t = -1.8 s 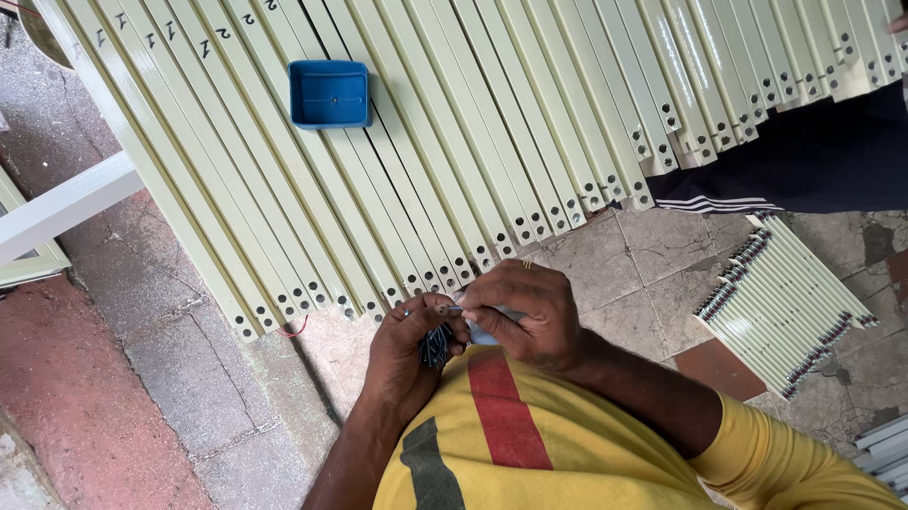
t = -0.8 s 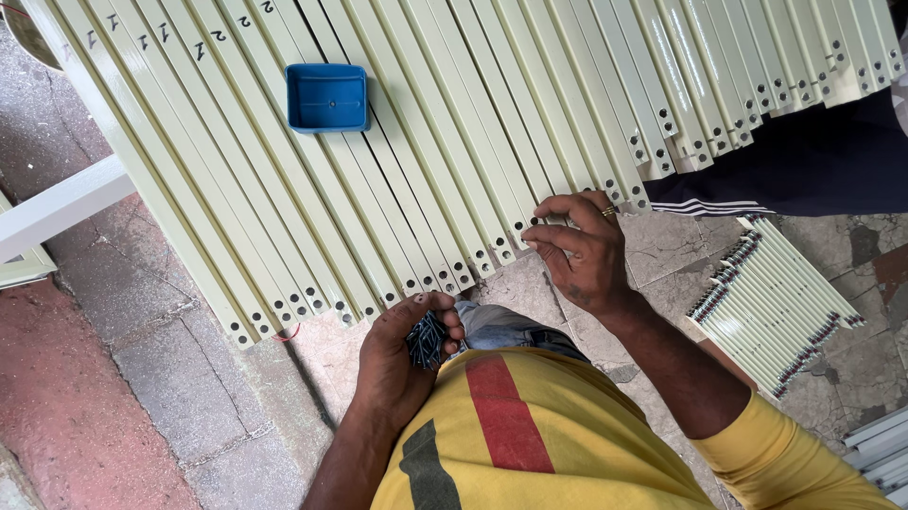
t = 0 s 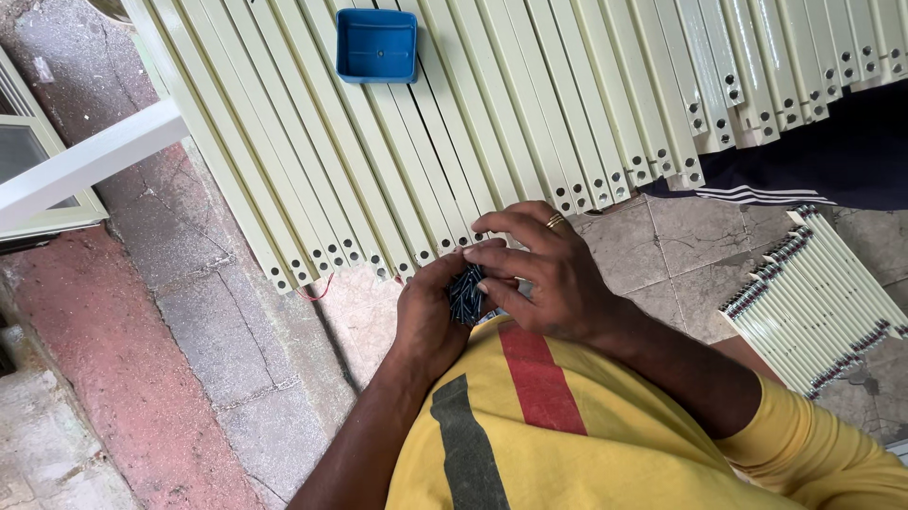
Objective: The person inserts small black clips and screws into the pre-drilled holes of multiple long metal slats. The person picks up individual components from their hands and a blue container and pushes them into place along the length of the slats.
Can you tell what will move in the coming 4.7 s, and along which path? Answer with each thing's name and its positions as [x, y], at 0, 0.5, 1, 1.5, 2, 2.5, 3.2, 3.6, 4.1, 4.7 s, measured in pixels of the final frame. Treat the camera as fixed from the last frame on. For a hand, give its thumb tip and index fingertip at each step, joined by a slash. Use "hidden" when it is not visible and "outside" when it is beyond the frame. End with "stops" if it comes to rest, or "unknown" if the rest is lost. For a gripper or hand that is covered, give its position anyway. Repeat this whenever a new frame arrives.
bunch of blue screws: [467, 295] [463, 304] [464, 310] [466, 311] [464, 310] [465, 312] [475, 317] [473, 305] [471, 303] [475, 292]
blue screw: hidden hidden [500, 268] [506, 278] [581, 189] hidden hidden hidden hidden hidden
blue screw: hidden hidden hidden hidden hidden hidden [497, 271] [596, 200] [586, 205] hidden
left hand: [455, 253]/[494, 245] [467, 258]/[492, 262] [485, 272]/[490, 275] [489, 271]/[495, 279] [480, 274]/[494, 264] [480, 268]/[493, 272] [479, 256]/[492, 302] [471, 256]/[493, 278] [470, 255]/[495, 276] [457, 237]/[512, 258]
right hand: [483, 287]/[473, 255] [495, 276]/[502, 262] [511, 272]/[503, 260] [518, 282]/[513, 275] [591, 188]/[588, 182] [591, 192]/[591, 175] [508, 275]/[505, 269] [611, 198]/[612, 194] [587, 205]/[587, 196] [580, 230]/[581, 212]

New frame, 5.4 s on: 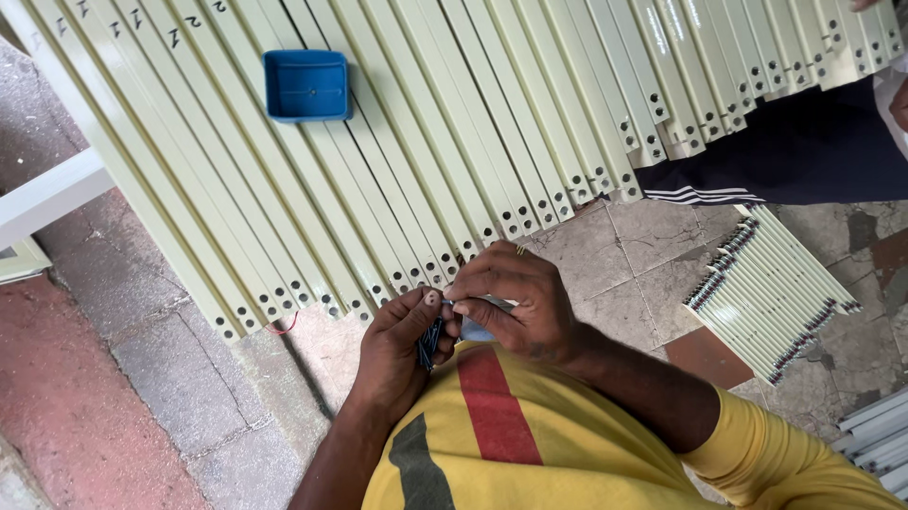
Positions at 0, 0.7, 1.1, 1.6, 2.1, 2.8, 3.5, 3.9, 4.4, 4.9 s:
bunch of blue screws: [428, 341] [419, 321] [417, 319] [430, 293] [427, 291] [433, 302] [436, 325] [434, 326] [428, 319] [442, 320]
blue screw: [448, 302] [543, 212] hidden hidden hidden hidden hidden hidden hidden hidden
blue screw: hidden hidden hidden hidden hidden hidden [473, 307] [560, 242] [554, 244] hidden
left hand: [431, 295]/[445, 306] [406, 287]/[439, 276] [405, 285]/[441, 274] [400, 246]/[442, 247] [408, 251]/[439, 252] [433, 266]/[443, 256] [452, 296]/[457, 292] [448, 292]/[453, 293] [444, 293]/[438, 298] [478, 318]/[473, 316]
right hand: [456, 304]/[458, 292] [551, 210]/[548, 207] [544, 212]/[543, 197] [445, 323]/[435, 285] [434, 290]/[444, 277] [443, 310]/[444, 282] [487, 297]/[481, 294] [579, 237]/[577, 233] [558, 246]/[559, 236] [496, 313]/[488, 306]

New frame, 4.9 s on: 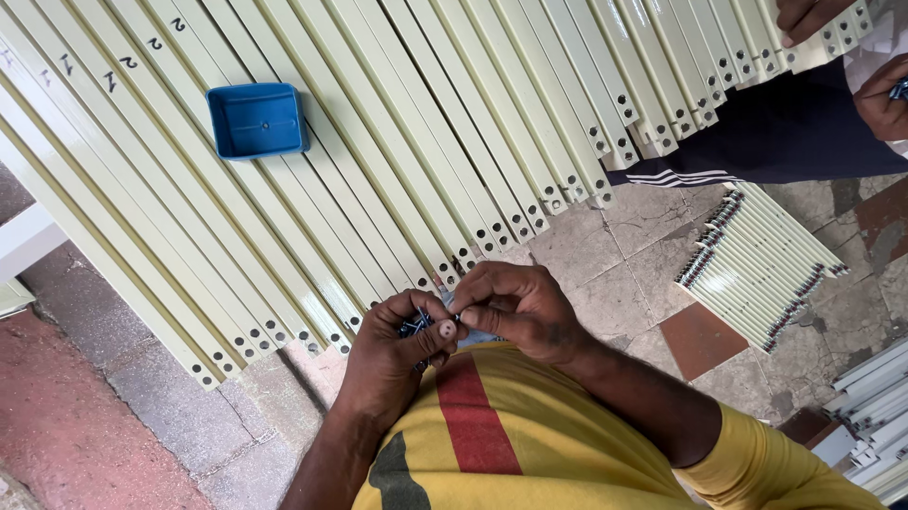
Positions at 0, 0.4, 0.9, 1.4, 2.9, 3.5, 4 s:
blue screw: [455, 317] [541, 219] [536, 208] hidden hidden hidden hidden
blue screw: hidden hidden hidden hidden [443, 299] [545, 215] hidden
left hand: [451, 324]/[446, 322] [411, 291]/[432, 300] [400, 281]/[433, 298] [387, 277]/[429, 297] [419, 293]/[441, 292] [425, 293]/[438, 287] [434, 295]/[444, 295]
right hand: [469, 316]/[460, 310] [554, 221]/[552, 214] [545, 203]/[540, 198] [539, 205]/[538, 198] [462, 302]/[456, 293] [554, 215]/[549, 209] [519, 260]/[512, 251]

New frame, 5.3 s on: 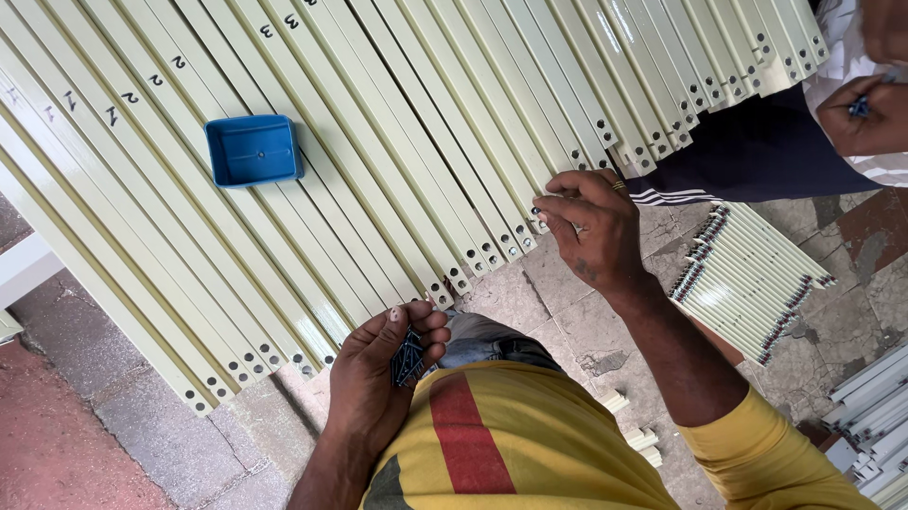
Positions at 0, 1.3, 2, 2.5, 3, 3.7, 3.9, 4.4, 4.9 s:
bunch of blue screws: [406, 357] [414, 352] [408, 354] [412, 340] [421, 341] [496, 291] [522, 280] [530, 253] [529, 268]
blue screw: hidden [450, 294] [544, 229] hidden hidden hidden hidden hidden hidden
blue screw: hidden hidden hidden hidden hidden [570, 251] [625, 247] [580, 253] [578, 241]
left hand: [396, 312]/[425, 311] [401, 308]/[440, 308] [404, 310]/[427, 295] [394, 296]/[437, 285] [421, 292]/[447, 291] [504, 249]/[513, 252] [530, 234]/[535, 240] [567, 253]/[566, 259] [560, 237]/[565, 244]
right hand: [542, 214]/[539, 201] [463, 288]/[459, 282] [549, 220]/[546, 214] [498, 263]/[497, 242] [446, 315]/[445, 299] [583, 262]/[587, 251] [628, 245]/[633, 237] [588, 261]/[593, 250] [590, 251]/[593, 241]

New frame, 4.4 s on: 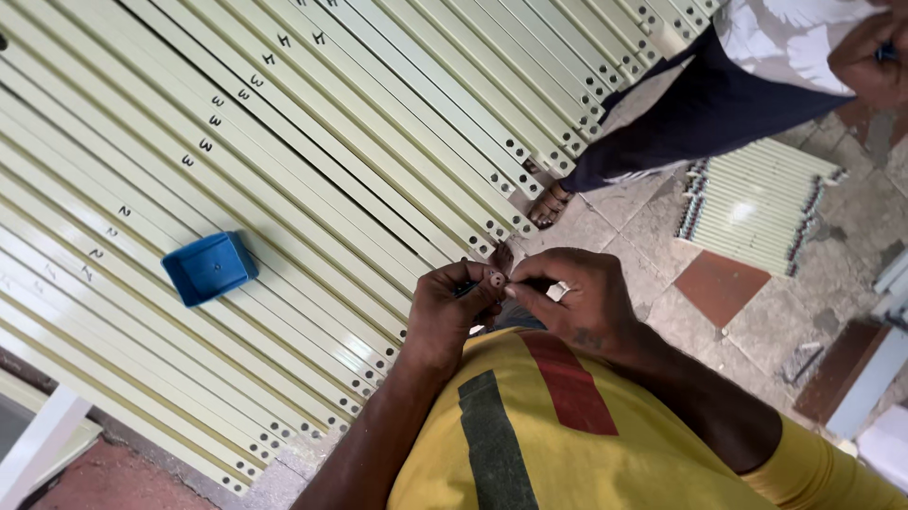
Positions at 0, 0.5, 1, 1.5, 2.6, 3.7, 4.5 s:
bunch of blue screws: [464, 292] [465, 310] [435, 313] [437, 308] [428, 288] stops
blue screw: [506, 282] [493, 279] [493, 221] [494, 225] hidden hidden hidden
left hand: [499, 280]/[502, 285] [485, 269]/[493, 273] [444, 266]/[454, 270] [441, 268]/[452, 258] [408, 254]/[438, 253] [411, 252]/[443, 254] [411, 249]/[447, 252]
right hand: [516, 288]/[518, 275] [508, 285]/[506, 276] [504, 216]/[500, 208] [494, 222]/[493, 210] [515, 240]/[508, 231] [519, 250]/[516, 225] [520, 257]/[514, 233]

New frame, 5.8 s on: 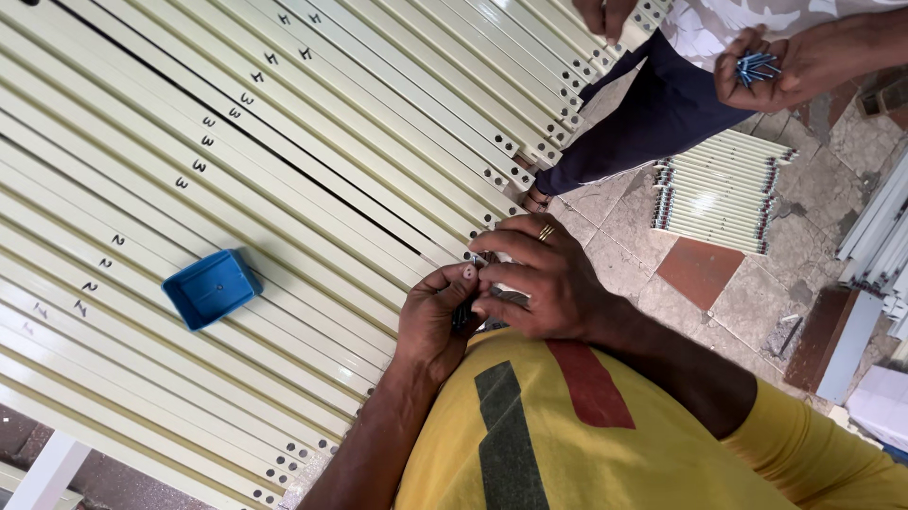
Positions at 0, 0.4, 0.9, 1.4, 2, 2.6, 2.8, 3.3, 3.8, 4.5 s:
blue screw: hidden [497, 284] [527, 223] [520, 223] hidden hidden hidden hidden hidden hidden
blue screw: hidden hidden hidden hidden hidden [482, 289] [485, 284] [479, 278] [486, 277] [534, 230]
left hand: [466, 269]/[476, 269] [484, 282]/[492, 281] [461, 275]/[490, 260] [455, 277]/[486, 258] [453, 272]/[487, 255] [457, 271]/[487, 264] [459, 274]/[489, 261] [462, 270]/[484, 265] [482, 276]/[492, 270] [472, 275]/[486, 261]
right hand: [484, 293]/[488, 271] [507, 285]/[501, 279] [540, 220]/[536, 213] [526, 222]/[519, 215] [522, 222]/[519, 214] [487, 298]/[484, 282] [484, 295]/[487, 278] [487, 282]/[489, 265] [494, 279]/[496, 267] [550, 231]/[547, 228]

